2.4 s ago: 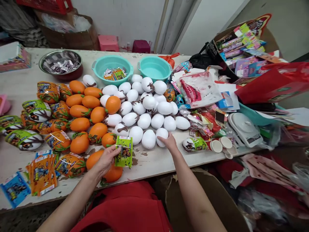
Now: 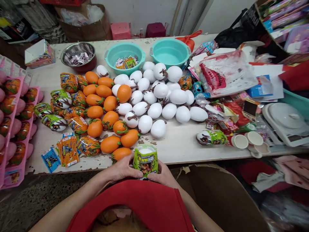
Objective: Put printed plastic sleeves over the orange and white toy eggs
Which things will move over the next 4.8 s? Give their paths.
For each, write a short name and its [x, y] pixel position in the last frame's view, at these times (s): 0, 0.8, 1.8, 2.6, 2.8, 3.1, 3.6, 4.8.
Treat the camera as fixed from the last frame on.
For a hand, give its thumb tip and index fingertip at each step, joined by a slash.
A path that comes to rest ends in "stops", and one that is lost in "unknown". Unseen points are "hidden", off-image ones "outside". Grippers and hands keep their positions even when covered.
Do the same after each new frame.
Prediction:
white toy egg: [146, 161] hidden hidden [190, 130] stops
green printed sleeve: [146, 162] hidden hidden [193, 129] stops
orange toy egg: [121, 154] [121, 154] [121, 154] [122, 158] [118, 145] [120, 141] [120, 158] [116, 164]
orange printed sleeve: hidden [68, 150] [58, 149] [84, 155] [99, 154] [101, 147] [103, 142] [113, 151]

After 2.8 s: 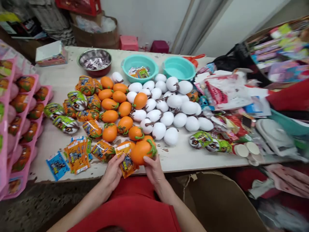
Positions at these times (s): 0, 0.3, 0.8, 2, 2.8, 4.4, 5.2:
orange toy egg: [143, 151] [145, 147] [147, 164] [149, 170] [166, 165] [182, 144] [182, 144]
orange printed sleeve: [127, 159] [130, 152] [136, 148] [148, 157] [168, 163] [183, 142] [183, 142]
orange printed sleeve: hidden hidden hidden hidden [96, 157] [58, 160] [71, 173]
left hand: [125, 153]/[125, 151] [135, 144]/[136, 140] [142, 148]/[142, 145] [149, 169]/[149, 160] [151, 175]/[148, 160] [62, 159]/[66, 161] [91, 160]/[97, 155]
right hand: [145, 157]/[151, 144] [148, 153]/[156, 140] [158, 161]/[150, 155] [158, 169]/[152, 152] [167, 171]/[161, 161] [134, 153]/[141, 142] [116, 164]/[117, 159]

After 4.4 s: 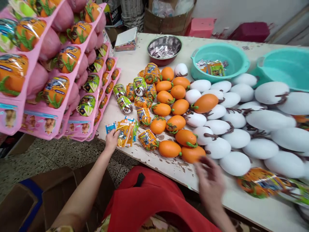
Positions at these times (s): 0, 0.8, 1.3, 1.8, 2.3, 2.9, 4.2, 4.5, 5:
orange toy egg: [169, 149] [169, 149] [169, 155] [168, 172] [169, 176] [165, 173] [172, 159] [172, 154] [171, 154]
orange printed sleeve: [124, 133] [152, 157] [147, 147] [163, 162] [174, 163] [167, 173] [174, 156] [174, 152] [173, 152]
left hand: [119, 131]/[120, 134] [148, 146]/[151, 144] [145, 144]/[146, 142] [168, 155]/[167, 158] [168, 169]/[171, 158] [161, 186]/[169, 175] [168, 163]/[170, 162] [170, 162]/[167, 162] [169, 159]/[166, 160]
right hand: [194, 162]/[202, 153] [163, 160]/[163, 156] [167, 162]/[170, 146] [175, 177]/[164, 160] [181, 177]/[167, 160] [166, 185]/[164, 172] [172, 166]/[170, 155] [173, 162]/[173, 155] [170, 160]/[176, 155]

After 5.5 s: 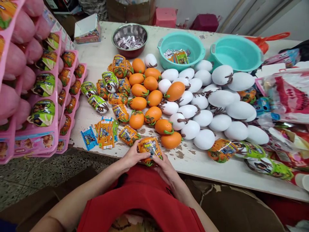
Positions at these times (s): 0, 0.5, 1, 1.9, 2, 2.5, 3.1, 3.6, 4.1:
orange toy egg: [149, 151] [148, 137] stops
orange printed sleeve: [150, 148] [148, 135] stops
orange toy egg: [164, 127] [164, 127] [164, 127] [164, 127] [164, 127] [164, 127] [164, 127] [163, 126] [167, 145]
orange printed sleeve: [106, 133] [102, 134] [102, 134] [102, 135] [101, 135] [94, 142] [138, 151] [137, 140] [154, 147]
left hand: [150, 152]/[145, 138] [100, 131]/[97, 133] [98, 131]/[98, 134] [93, 137]/[96, 137] [96, 137]/[98, 137] [93, 140]/[96, 141] [132, 145]/[134, 147] [133, 136]/[132, 133] [148, 136]/[151, 131]
right hand: [152, 156]/[151, 145] [148, 138]/[150, 137] [149, 138]/[155, 137] [109, 146]/[112, 141] [105, 145]/[108, 140] [100, 139]/[103, 143] [146, 150]/[146, 152] [158, 125]/[156, 123] [178, 142]/[169, 141]

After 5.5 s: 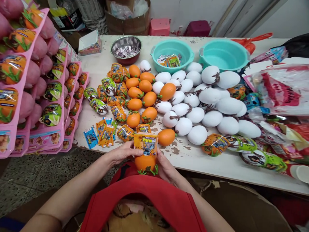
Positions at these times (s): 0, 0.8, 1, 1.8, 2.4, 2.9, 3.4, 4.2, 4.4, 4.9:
orange toy egg: [146, 161] [182, 156] [187, 154] [183, 147] [187, 152] [185, 151] [180, 163] [178, 167] stops
orange printed sleeve: [146, 146] [184, 153] [189, 153] [185, 145] [188, 150] [187, 149] [181, 160] [178, 166] stops
orange printed sleeve: hidden [109, 130] [106, 133] [129, 137] [152, 141] [163, 153] [172, 166] hidden hidden hidden
left hand: [144, 153]/[148, 144] [121, 134]/[121, 134] [105, 130]/[102, 132] unknown
right hand: [155, 153]/[147, 144] [180, 160]/[178, 155] [184, 157]/[185, 154] [190, 148]/[188, 149] [196, 153]/[196, 154] [186, 150]/[190, 150] [190, 162]/[187, 154] [191, 171]/[180, 158] [191, 171]/[181, 160] [193, 172]/[181, 161]

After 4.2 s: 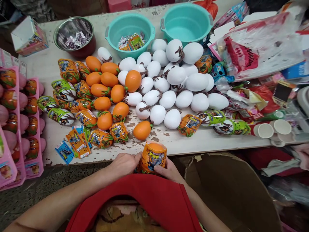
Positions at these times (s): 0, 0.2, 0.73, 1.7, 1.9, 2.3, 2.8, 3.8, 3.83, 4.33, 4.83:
orange toy egg: [154, 159] [153, 158] [153, 160] [162, 134] stops
orange printed sleeve: [154, 158] [154, 157] [154, 158] [162, 133] stops
orange toy egg: [142, 130] [142, 130] [142, 130] [142, 130] [142, 130] [142, 130] [142, 130] [125, 151] [125, 152] [115, 161] [117, 172]
orange printed sleeve: hidden hidden hidden [135, 136] [138, 139] [132, 146] [127, 153] [94, 150] [94, 150] [98, 154] [104, 165]
left hand: [136, 167]/[141, 154] [138, 169]/[142, 156] [142, 172]/[139, 165] [132, 134]/[130, 131] [135, 136]/[133, 133] [128, 136]/[126, 139] [125, 154]/[126, 154] [100, 146]/[104, 145] [100, 146]/[105, 145] [97, 146]/[102, 140] [105, 177]/[116, 159]
right hand: [155, 167]/[151, 152] [156, 167]/[151, 154] [156, 168]/[149, 156] [165, 138]/[178, 132] [148, 143]/[148, 136] [138, 141]/[139, 140] [133, 150]/[131, 150] [124, 148]/[122, 149] [123, 151]/[121, 150] [114, 165]/[110, 155] [113, 171]/[114, 159]

